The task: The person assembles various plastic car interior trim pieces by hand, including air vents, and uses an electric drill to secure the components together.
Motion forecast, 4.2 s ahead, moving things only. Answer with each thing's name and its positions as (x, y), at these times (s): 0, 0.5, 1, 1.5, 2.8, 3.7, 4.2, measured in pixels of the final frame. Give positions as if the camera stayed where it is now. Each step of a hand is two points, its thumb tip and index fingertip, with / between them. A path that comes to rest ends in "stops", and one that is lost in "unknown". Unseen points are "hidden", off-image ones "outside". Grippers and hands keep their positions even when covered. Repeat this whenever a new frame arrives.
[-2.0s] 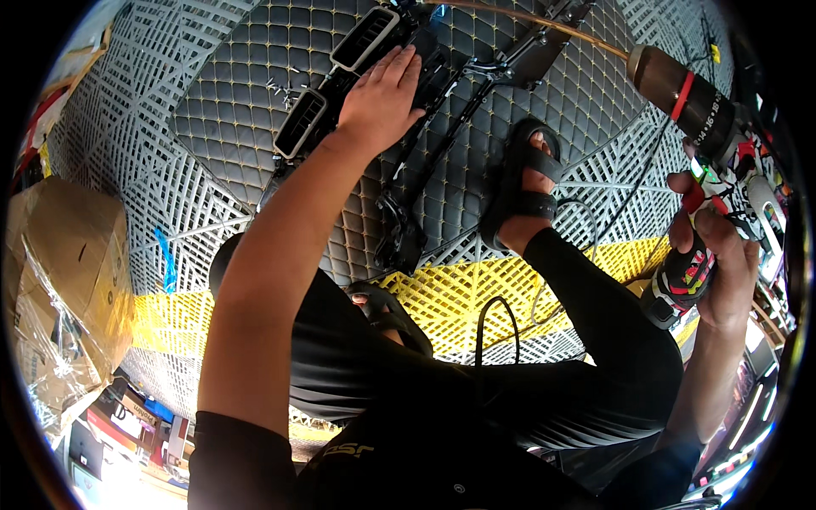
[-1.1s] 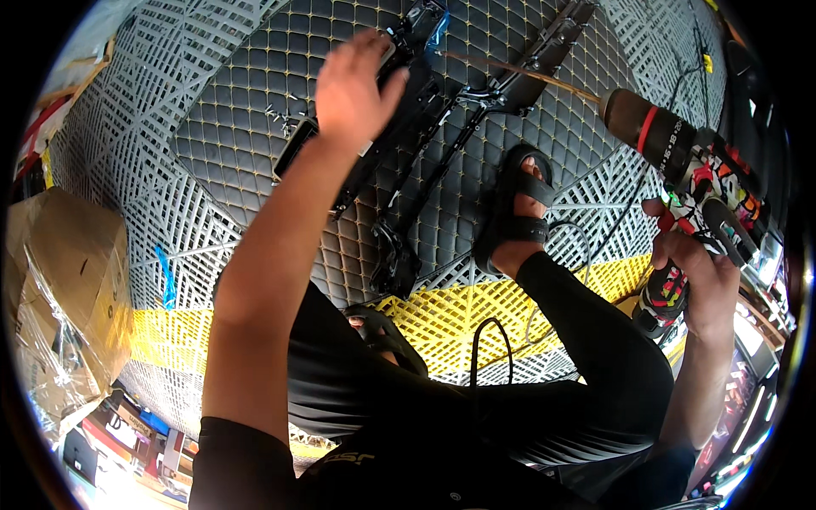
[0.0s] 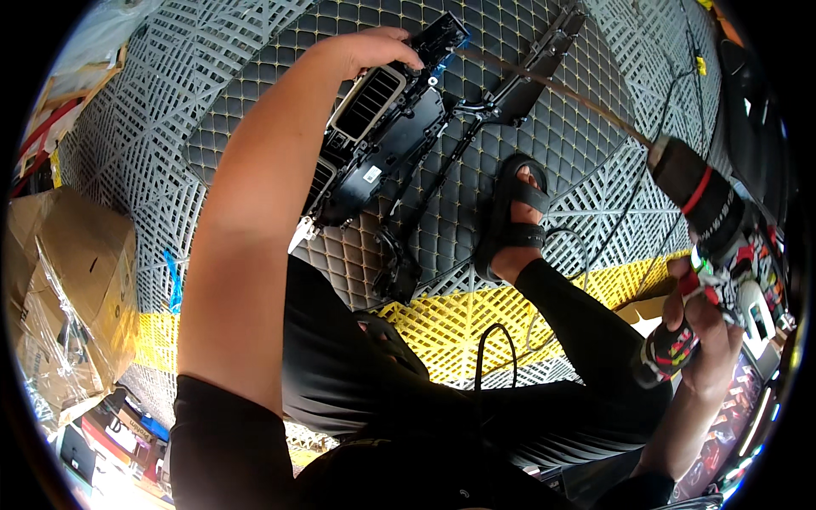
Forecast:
cordless drill with long bit: (727, 252) (745, 292) (756, 280) (757, 280) (750, 301) (692, 404) (697, 398)
double air vent with silver rims: (344, 138) (334, 136) (327, 138) (297, 112) (277, 117) stops
long dashboard panel with blue tape: (375, 172) (371, 157) (370, 158) (370, 158) (366, 161) (350, 206) (348, 211)
left hand: (420, 70)/(416, 46) (402, 33)/(379, 32) (378, 35)/(357, 30) (342, 30)/(328, 26) (418, 95)/(402, 88) (415, 123)/(394, 78) (434, 135)/(401, 88)
right hand: (698, 310)/(696, 255) (713, 348)/(708, 296) (725, 336)/(715, 295) (723, 344)/(710, 299) (715, 349)/(719, 279) (638, 438)/(660, 379) (641, 432)/(675, 365)

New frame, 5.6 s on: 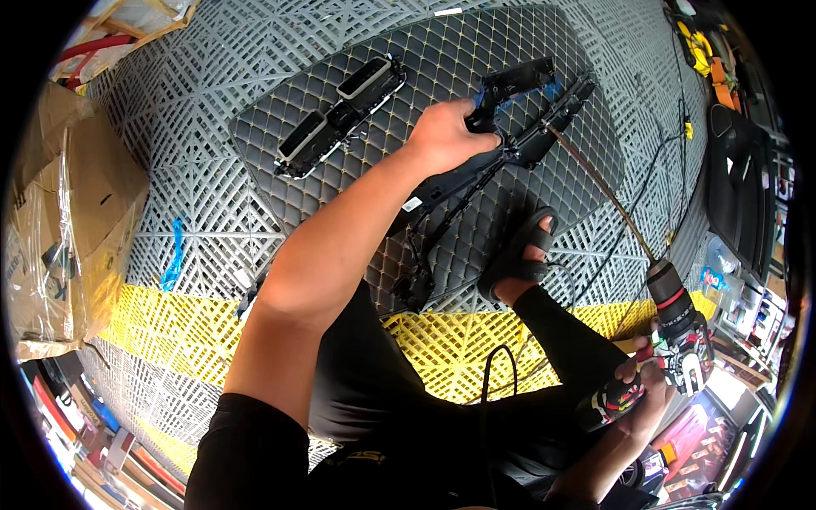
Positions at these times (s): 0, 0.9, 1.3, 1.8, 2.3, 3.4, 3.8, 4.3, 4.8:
cordless drill with long bit: (682, 344) (684, 390) (698, 383) (697, 361) (699, 350) (682, 389) (691, 386) (662, 344) (654, 344)
long dashboard panel with blue tape: (416, 201) (414, 187) (418, 183) (408, 176) stops
left hand: (494, 144)/(476, 127) (477, 128)/(467, 120) (469, 132)/(458, 124) (458, 120)/(450, 117) (450, 113)/(441, 114) (440, 113)/(428, 108) (416, 99)/(408, 98) (449, 194)/(452, 170) (378, 473)/(401, 429)
right hand: (650, 365)/(660, 326) (650, 406)/(665, 368) (672, 398)/(677, 365) (679, 376)/(677, 345) (683, 367)/(677, 336) (653, 429)/(663, 369) (659, 418)/(665, 360) (643, 375)/(637, 329) (644, 380)/(618, 346)

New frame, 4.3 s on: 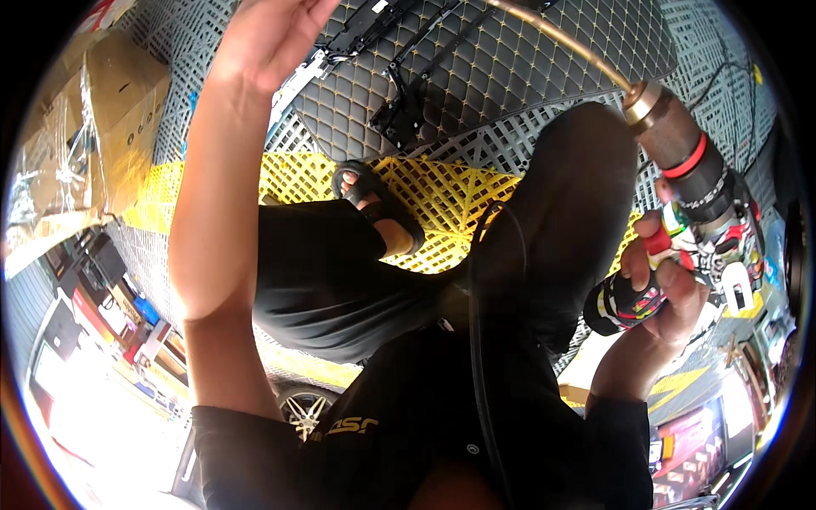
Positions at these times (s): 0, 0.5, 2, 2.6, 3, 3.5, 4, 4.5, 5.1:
cordless drill with long bit: (704, 223) (691, 213) (624, 51) (624, 79) (609, 66) (601, 60) stops
thin black trim frame: (465, 32) (465, 32) (465, 32) (465, 32) (482, 20) (473, 11) outside outside outside
small black vent module: (396, 120) (396, 120) (396, 120) (396, 120) (395, 121) (372, 104) (373, 94) (355, 88) (356, 91)
left hand: outside (159, 203)/(184, 150) (447, 88)/(444, 87) (359, 156)/(358, 158) (409, 146)/(403, 141) (393, 131)/(367, 120) (372, 127)/(362, 118) (345, 124)/(342, 112) (345, 123)/(343, 110)
right hand: (668, 267)/(664, 185) (669, 282)/(632, 203) (627, 63)/(633, 29) (628, 89)/(639, 73) (609, 77)/(624, 63) (592, 73)/(616, 56) stops

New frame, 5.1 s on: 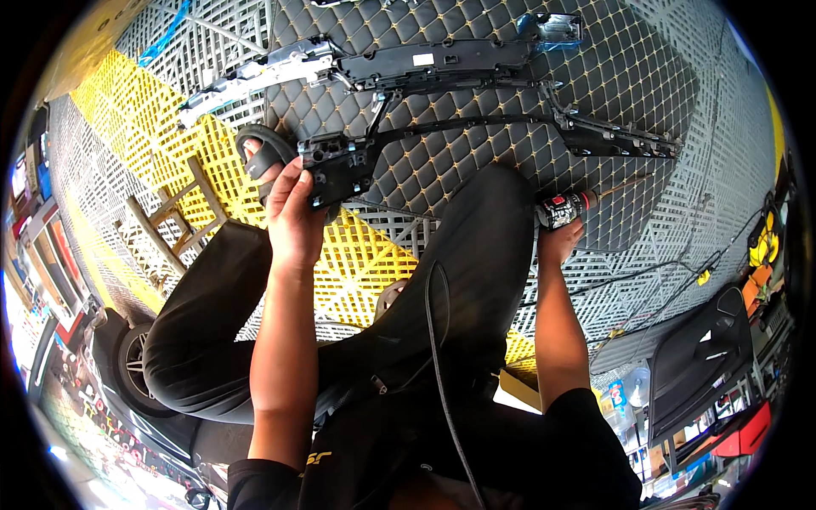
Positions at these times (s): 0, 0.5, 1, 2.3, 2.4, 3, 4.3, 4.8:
thin black trim frame: (516, 120) (517, 116) (529, 116) (512, 137) (509, 139) (510, 147) (502, 140) (514, 140)
small black vent module: (335, 168) (340, 170) (335, 174) (333, 183) (331, 185) (331, 187) (565, 129) (580, 114)
left hand: (304, 175)/(310, 157) (310, 178)/(310, 163) (311, 186)/(313, 167) (300, 194)/(318, 180) (301, 193)/(320, 180) (299, 193)/(321, 179) (351, 201)/(334, 176) (339, 208)/(330, 192)
right hand: (551, 221)/(577, 215) (545, 233)/(575, 219) (354, 188)/(351, 138) (342, 186)/(345, 154) (344, 185)/(345, 152) (340, 179)/(350, 148) (578, 123)/(570, 124) (579, 103)/(580, 110)

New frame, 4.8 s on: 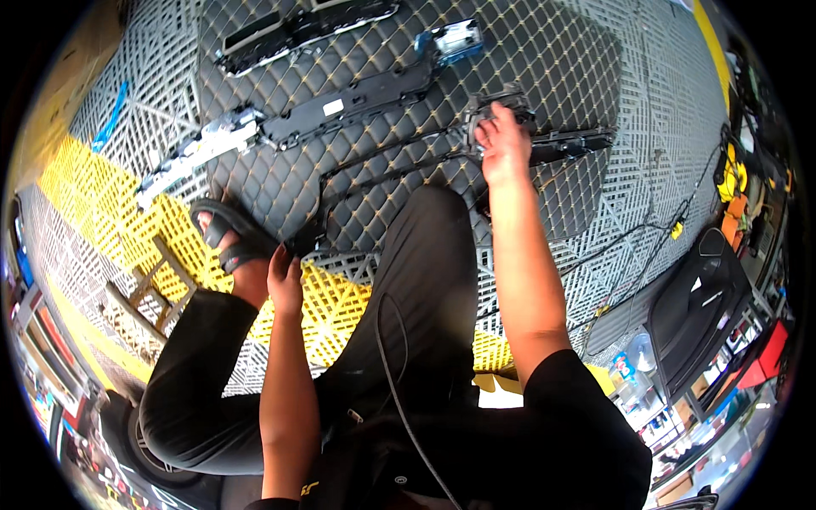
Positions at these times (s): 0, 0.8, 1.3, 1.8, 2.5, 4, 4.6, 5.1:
long dashboard panel with blue tape: (334, 108) (334, 108) (334, 108) (334, 108) (316, 114) (368, 121) stops
thin black trim frame: (446, 156) (442, 158) (442, 158) (448, 157) (484, 132) stops
small black vent module: (497, 115) (464, 68) (466, 57) (465, 58) (471, 65) (505, 96) stops
left hand: (295, 259)/(284, 246) (291, 260)/(280, 246) (291, 261)/(280, 248) (287, 244)/(262, 228) (420, 106)/(402, 66) (465, 123)/(446, 87) (465, 112)/(458, 75) (463, 118)/(453, 85)
right hand: (495, 104)/(499, 110) (453, 63)/(459, 72) (459, 48)/(461, 59) (462, 46)/(463, 62) (462, 60)/(462, 66) (507, 101)/(508, 100) (504, 89)/(503, 94) (507, 91)/(504, 101)

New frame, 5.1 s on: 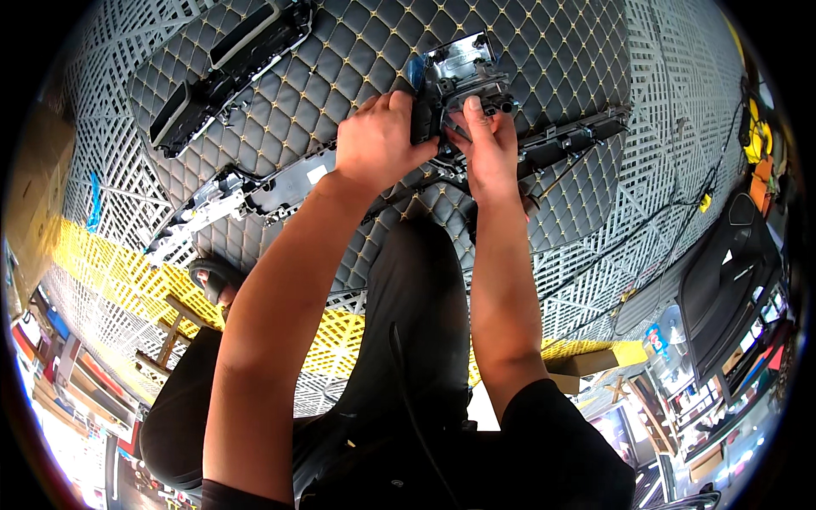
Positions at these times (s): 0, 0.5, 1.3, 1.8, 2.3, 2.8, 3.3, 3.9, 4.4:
long dashboard panel with blue tape: (316, 173) (320, 176) (368, 165) (359, 174) (369, 172) (370, 175) stops
small black vent module: (473, 99) (471, 97) (479, 101) (476, 120) (475, 126) (477, 147) (472, 142) stops
left hand: (428, 141)/(407, 103) (431, 149)/(409, 107) (447, 102)/(429, 82) (441, 93)/(435, 86) (436, 92)/(438, 93) (436, 92)/(433, 86) (434, 90)/(430, 87) (432, 87)/(423, 78) (437, 88)/(428, 80)
right hand: (474, 99)/(476, 108) (470, 93)/(469, 97) (462, 108)/(477, 99) (497, 105)/(499, 98) (498, 119)/(500, 98) (506, 151)/(502, 110) (495, 99)/(498, 81) (505, 108)/(513, 88) (520, 108)/(522, 102)

